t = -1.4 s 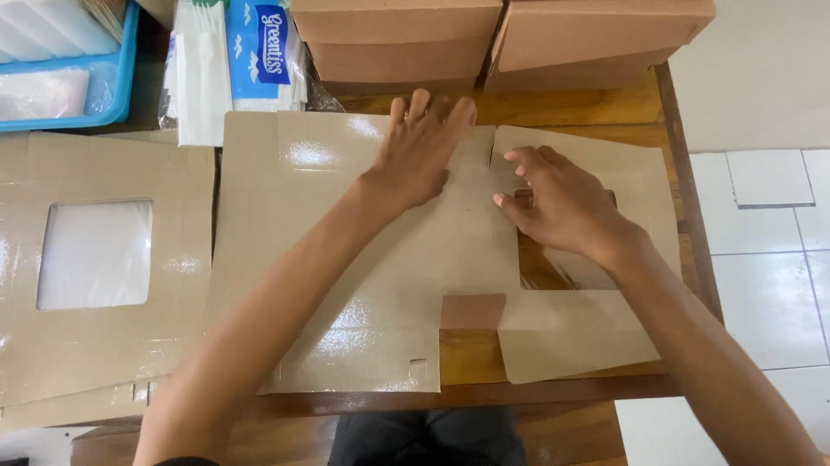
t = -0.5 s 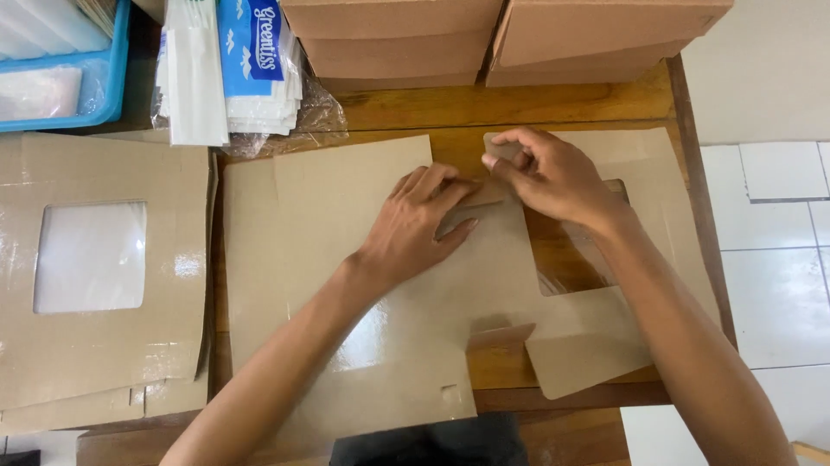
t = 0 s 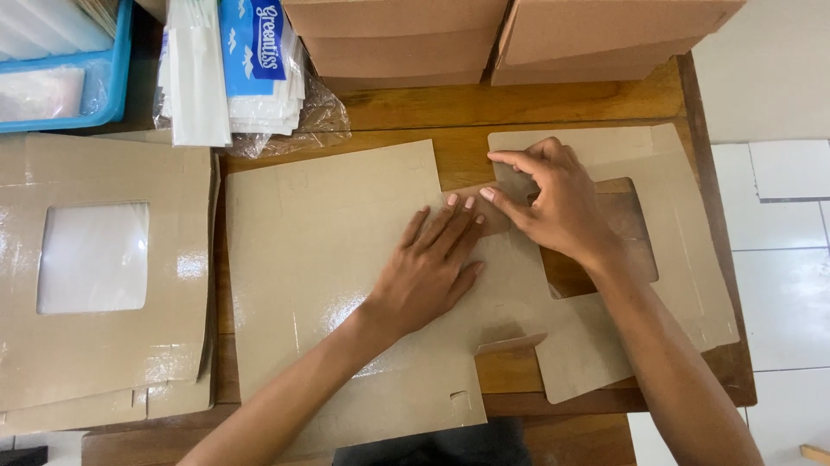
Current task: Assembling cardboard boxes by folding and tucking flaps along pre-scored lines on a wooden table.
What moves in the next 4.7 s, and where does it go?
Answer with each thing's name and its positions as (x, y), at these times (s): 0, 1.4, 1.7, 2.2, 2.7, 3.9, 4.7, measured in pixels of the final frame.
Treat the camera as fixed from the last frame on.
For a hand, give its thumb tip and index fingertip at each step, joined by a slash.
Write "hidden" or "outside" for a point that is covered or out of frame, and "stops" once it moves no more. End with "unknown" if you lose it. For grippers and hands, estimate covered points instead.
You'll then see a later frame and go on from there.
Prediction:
left hand: (482, 263)/(482, 222) (468, 238)/(456, 220) (477, 255)/(466, 216) (491, 265)/(465, 215) (494, 274)/(464, 222) (489, 270)/(464, 221) (480, 262)/(464, 220)
right hand: (494, 191)/(494, 158) (503, 179)/(502, 161) (494, 181)/(500, 157) (463, 189)/(505, 172) (454, 191)/(500, 168) (474, 189)/(505, 172) (480, 189)/(497, 170)

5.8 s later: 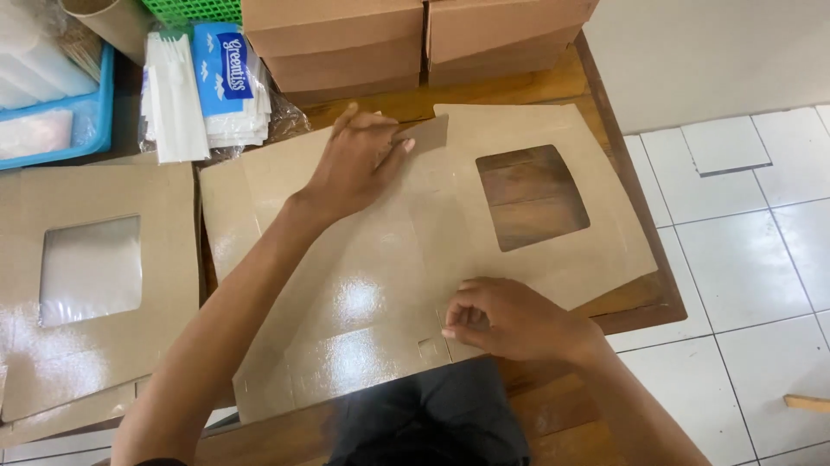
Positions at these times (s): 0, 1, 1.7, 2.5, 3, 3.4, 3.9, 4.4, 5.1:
flat cardboard box blank with window: (421, 236) (428, 263) (448, 251) (421, 244) stops
left hand: (405, 147)/(386, 164) (472, 415)/(486, 342) (418, 170)/(421, 132) (387, 188)/(414, 170) (437, 226)/(424, 200) (435, 234)/(422, 205) (437, 234)/(420, 205) (438, 237)/(421, 205) (450, 237)/(422, 204)
right hand: (450, 333)/(453, 333) (478, 159)/(471, 139) (617, 230)/(616, 205) (700, 209)/(695, 184) (438, 169)/(438, 162) (403, 173)/(436, 164) (433, 173)/(444, 162) (444, 170)/(453, 158) (416, 170)/(446, 161)

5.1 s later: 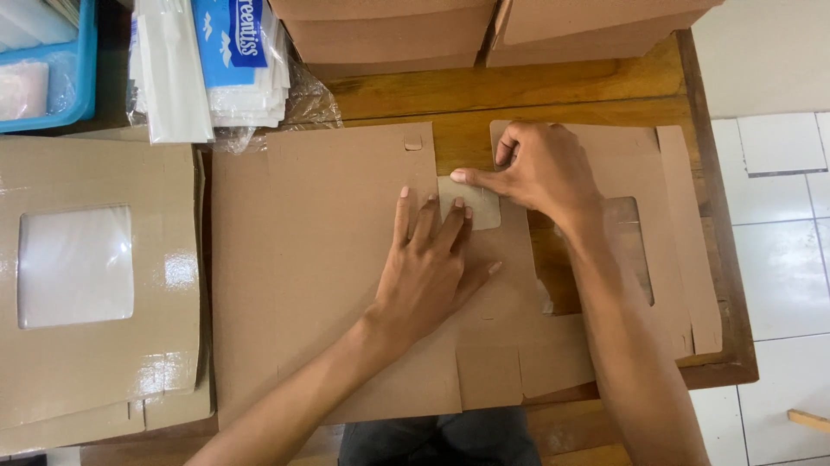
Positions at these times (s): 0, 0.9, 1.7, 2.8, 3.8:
flat cardboard box blank with window: (454, 265) (458, 264) (471, 272) (469, 272) (464, 272)
left hand: (498, 267)/(465, 218) (509, 309)/(493, 234) (498, 403)/(511, 330) (504, 411)/(503, 350) (514, 409)/(504, 353)
right hand: (462, 176)/(500, 167) (494, 179)/(512, 161) (475, 180)/(511, 175) stops

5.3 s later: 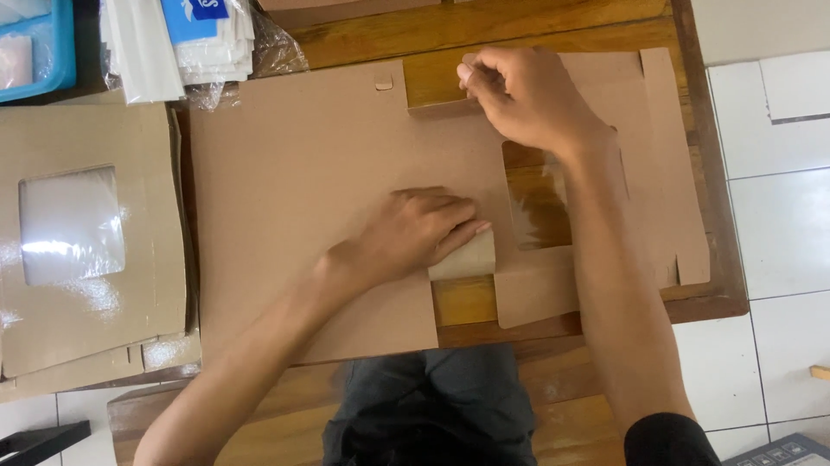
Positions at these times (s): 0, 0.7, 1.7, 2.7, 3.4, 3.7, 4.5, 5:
left hand: (485, 226)/(458, 229) (485, 207)/(464, 206) (472, 231)/(461, 228) stops
right hand: (462, 73)/(462, 95) (483, 245)/(493, 237) (486, 254)/(485, 255) (458, 296)/(460, 260) (467, 253)/(489, 219) (456, 254)/(486, 210) (491, 248)/(486, 210) (458, 251)/(491, 190)

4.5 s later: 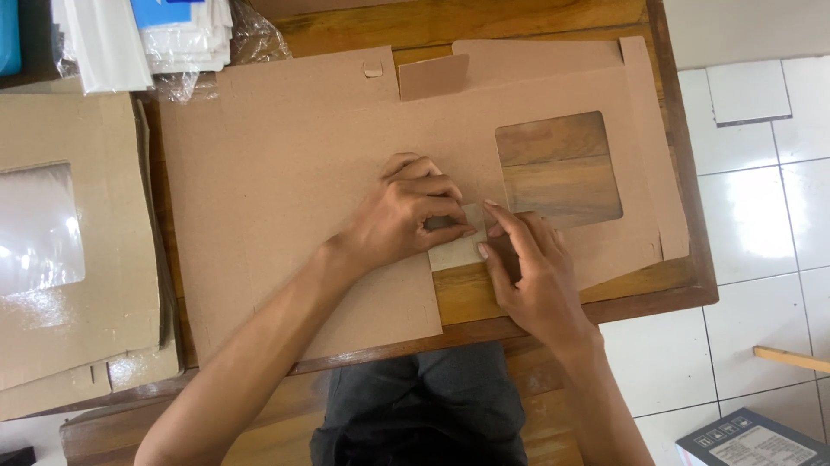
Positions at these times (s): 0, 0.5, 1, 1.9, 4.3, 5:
flat cardboard box blank with window: (421, 186) (419, 187) (423, 185) (426, 190) (386, 187) (449, 198)
left hand: (470, 227)/(462, 224) (466, 225)/(459, 223) (470, 227)/(461, 223) (474, 229)/(475, 202) outside (428, 72)/(442, 64)
right hand: (486, 246)/(481, 208) (453, 250)/(487, 188) (481, 247)/(489, 187) (427, 279)/(482, 190) (486, 304)/(514, 261) (518, 310)/(540, 315)

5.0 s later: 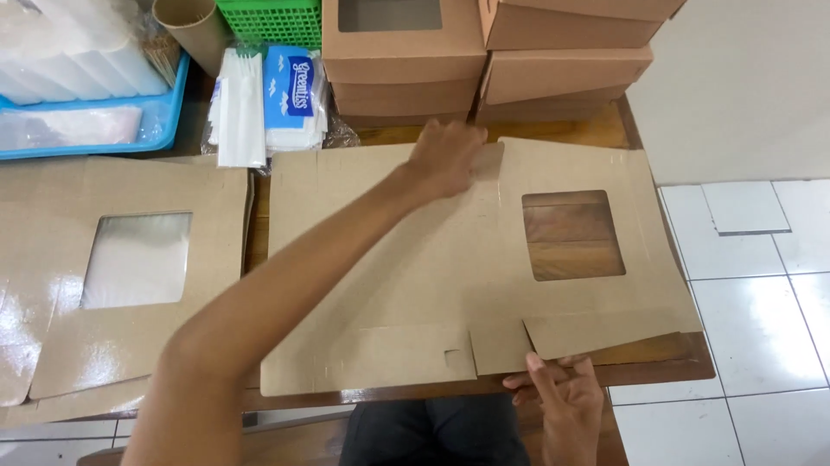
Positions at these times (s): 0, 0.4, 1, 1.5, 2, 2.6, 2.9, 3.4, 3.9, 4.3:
flat cardboard box blank with window: (473, 256) (465, 259) (461, 252) (444, 253) (445, 255) (443, 256) (440, 256) (437, 258) (445, 255) (453, 255)
left hand: (462, 164)/(473, 159) (474, 211)/(485, 190) (483, 237)/(481, 208) (374, 393)/(370, 328) (359, 397)/(347, 354) (363, 394)/(347, 354) (364, 396)/(347, 360) (360, 379)/(338, 356) (400, 394)/(394, 364) (429, 403)/(406, 340)
right hand: (530, 356)/(549, 362) (496, 365)/(528, 325) (489, 307)/(500, 279) (487, 339)/(483, 337) (422, 394)/(417, 349) (424, 391)/(423, 358) (421, 388)/(420, 358) (431, 370)/(428, 352) (436, 318)/(443, 307) (428, 308)/(439, 293)

